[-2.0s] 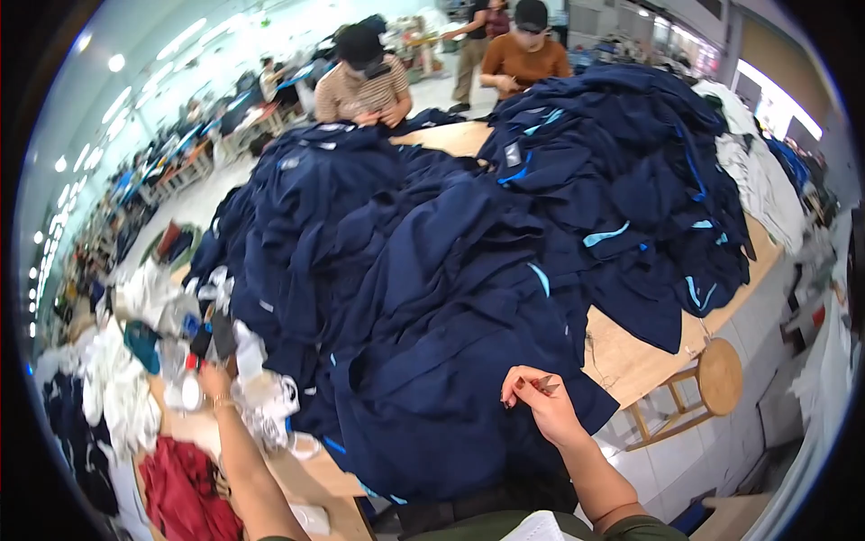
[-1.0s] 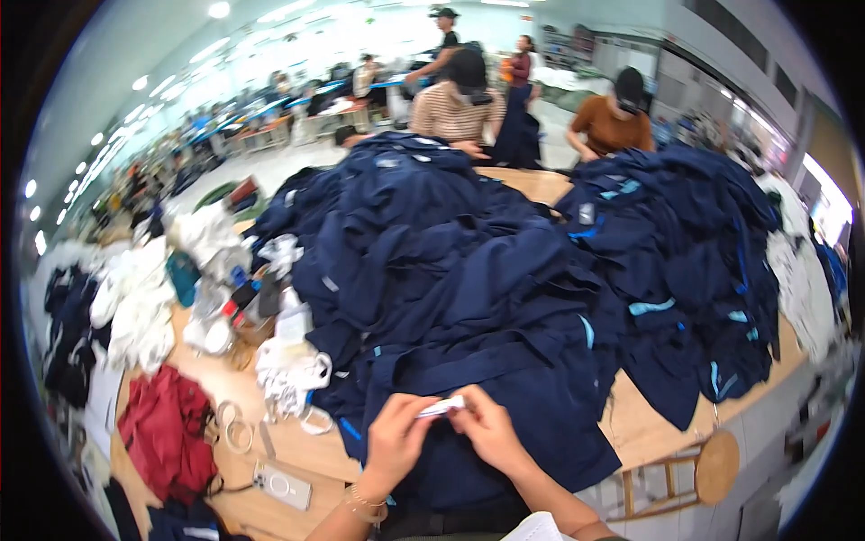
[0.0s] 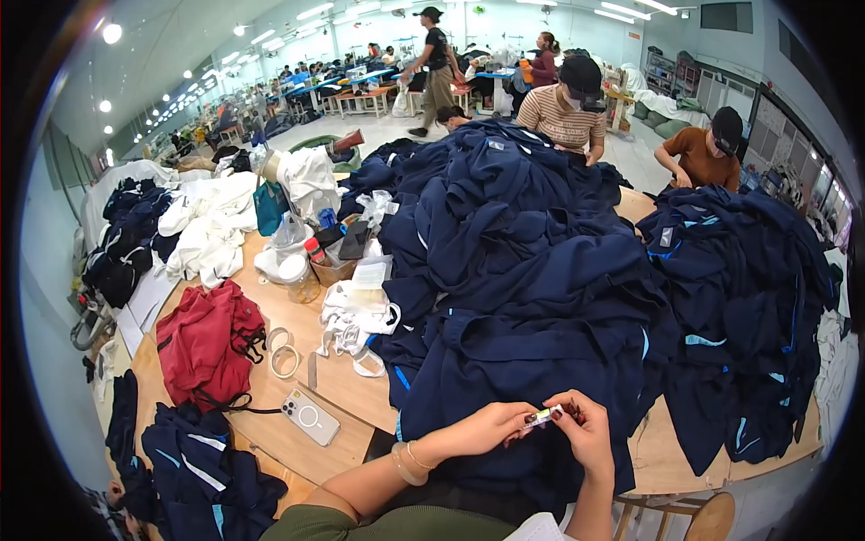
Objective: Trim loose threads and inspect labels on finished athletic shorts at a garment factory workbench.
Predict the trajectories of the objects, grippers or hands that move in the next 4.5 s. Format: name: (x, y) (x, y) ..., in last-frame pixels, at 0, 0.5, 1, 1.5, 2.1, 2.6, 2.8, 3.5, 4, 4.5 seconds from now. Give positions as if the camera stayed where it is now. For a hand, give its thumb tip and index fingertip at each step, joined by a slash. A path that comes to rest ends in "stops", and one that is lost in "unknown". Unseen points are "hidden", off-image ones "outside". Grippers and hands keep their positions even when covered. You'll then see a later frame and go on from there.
red-handled thread snips: hidden (663, 390) (605, 422) (599, 421) (614, 396) (620, 404) (581, 412) (575, 423) (571, 421) (557, 418)
green-labelled inhaler tube: (542, 417) (532, 457) (474, 479) (473, 485) (481, 460) (511, 397) (511, 422) (523, 418) (514, 406) (530, 414)
white inhaler stick: (557, 411) (634, 387) (572, 462) (557, 469) (567, 420) (572, 393) (540, 404) (544, 414) (536, 402) (540, 411)
left hand: (532, 418)/(538, 425) (521, 489)/(543, 473) (481, 519)/(483, 517) (480, 525)/(493, 519) (486, 499)/(502, 498) (509, 413)/(522, 407) (516, 428)/(526, 422) (530, 425)/(537, 422) (520, 408)/(531, 413) (524, 413)/(526, 425)
right hand: (554, 413)/(549, 409) (645, 387)/(638, 378) (595, 452)/(565, 419) (564, 424)/(552, 443) (598, 395)/(585, 382) (582, 396)/(604, 382) (550, 407)/(561, 397) (543, 416)/(554, 411) (548, 415)/(552, 409) (530, 411)/(534, 408)

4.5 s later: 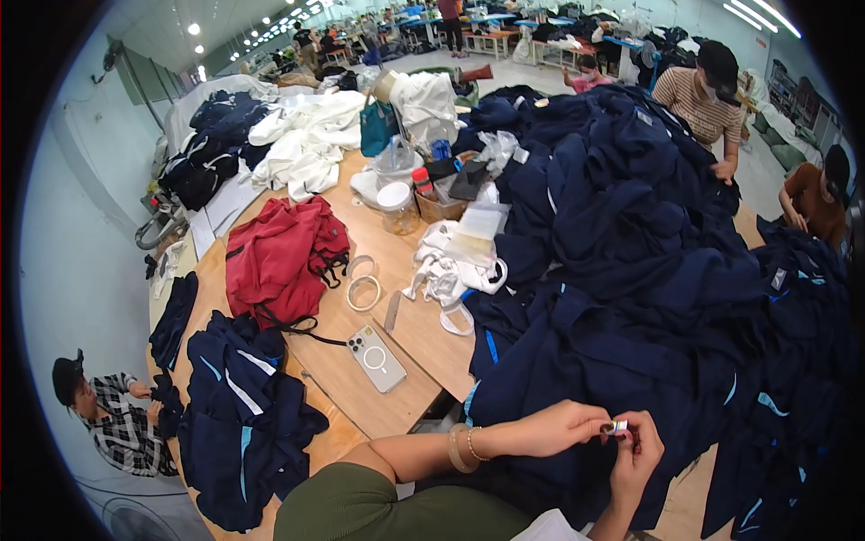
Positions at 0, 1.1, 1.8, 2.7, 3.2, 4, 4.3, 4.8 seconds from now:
red-handled thread snips: (634, 441) (683, 439) (676, 448) (678, 398) (677, 372) stops
navy athletic shorts: (605, 368) (605, 368) (605, 368) (634, 403) (632, 398) stops
left hand: (608, 426)/(602, 437) (440, 202)/(445, 198) (651, 346)/(653, 347) (664, 337)/(665, 338) (666, 337)/(667, 338) unknown
right hand: (614, 425)/(616, 422) (669, 431)/(685, 412) (662, 433)/(668, 421) (674, 400)/(682, 402) (672, 378)/(683, 374) stops

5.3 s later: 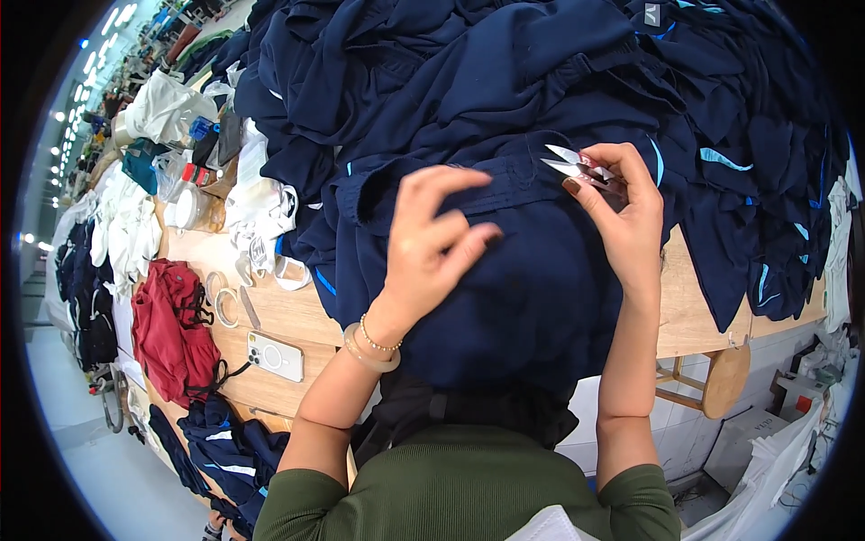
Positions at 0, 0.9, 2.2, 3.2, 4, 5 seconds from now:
red-handled thread snips: (581, 166) (538, 181) (556, 162) (563, 162) (558, 159) (544, 163)
left hand: (491, 238)/(471, 232) (489, 169)/(498, 150) (505, 144)/(502, 139) (500, 138)/(502, 133) (483, 126)/(488, 124) (478, 108)/(490, 118)
right hand: (569, 180)/(586, 163) (539, 176)/(537, 159) (557, 172)/(569, 158) (566, 169)/(576, 155) (563, 166)/(572, 151) (543, 173)/(554, 155)

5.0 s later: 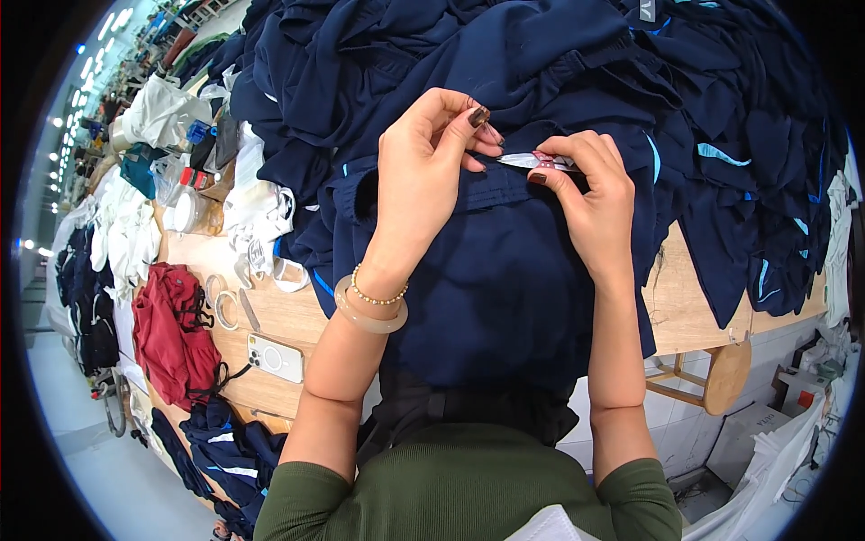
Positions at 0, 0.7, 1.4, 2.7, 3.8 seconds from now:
red-handled thread snips: (539, 161) (536, 161) (568, 151) (565, 152) (603, 147)
right hand: (538, 171)/(550, 153) (535, 171)/(546, 153) (565, 164)/(573, 145) (557, 162)/(567, 146) (576, 161)/(582, 156)

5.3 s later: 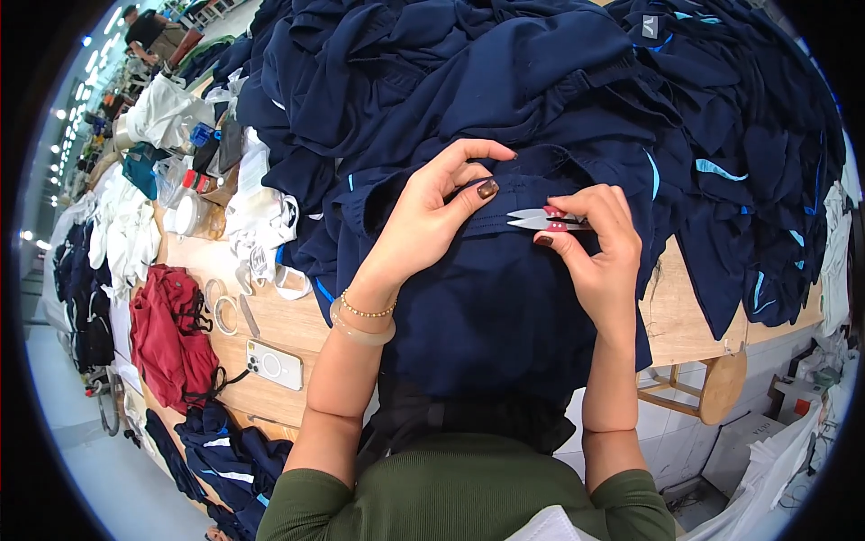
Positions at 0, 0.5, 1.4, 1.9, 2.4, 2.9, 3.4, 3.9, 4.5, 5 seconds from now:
red-handled thread snips: (549, 219) (606, 215) (554, 208) (572, 221) (591, 198) (557, 194) (552, 192) (545, 196) (507, 219) (520, 218)
left hand: (494, 185)/(508, 166) (528, 181)/(517, 167) (488, 197)/(492, 165) (487, 192)/(486, 165) (488, 186)/(486, 161) (491, 186)/(489, 161) (489, 190)/(488, 162) (490, 190)/(488, 163) stops
right hand: (545, 228)/(560, 209) (589, 221)/(596, 199) (520, 214)/(527, 187) (546, 210)/(551, 187) (550, 186)/(557, 175) (550, 206)/(571, 186) (542, 206)/(567, 183) (537, 213)/(559, 185) (519, 198)/(513, 184) (518, 203)/(510, 184)

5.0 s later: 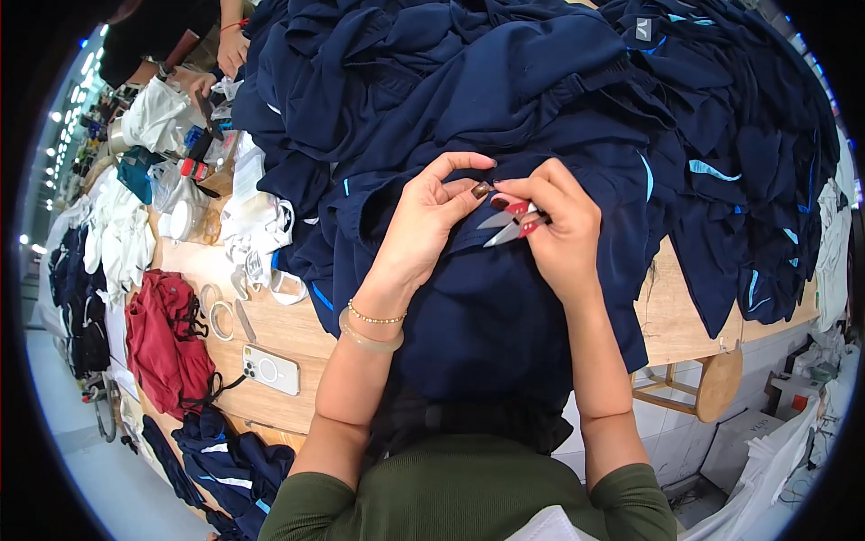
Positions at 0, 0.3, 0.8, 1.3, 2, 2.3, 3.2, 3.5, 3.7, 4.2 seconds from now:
red-handled thread snips: (515, 222) (563, 206) (567, 200) (542, 196) (542, 197) (550, 196) (681, 231) (705, 269) (704, 261) (653, 183)
navy athletic shorts: (489, 279) (489, 277) (490, 277) (491, 275) (492, 276) (494, 275) (468, 287) stops
white label ribbon: (258, 227) (258, 227) (258, 227) (258, 227) (258, 227) (258, 227) (258, 227) (258, 227) (251, 242) (203, 177)
left hand: (484, 191)/(490, 166) (479, 192)/(483, 163) (482, 193)/(483, 163) (483, 191)/(484, 163) (483, 190)/(485, 161) (480, 190)/(482, 164) (466, 205)/(459, 199) (392, 211)/(385, 204) (311, 209)/(285, 209) (201, 41)/(218, 26)
right hand: (513, 207)/(505, 188) (529, 209)/(543, 184) (552, 216)/(569, 200) (538, 212)/(559, 189) (538, 209)/(558, 193) (544, 208)/(563, 193) (691, 217)/(687, 198) (713, 257)/(709, 244) (714, 249)/(708, 236) (677, 176)/(651, 154)

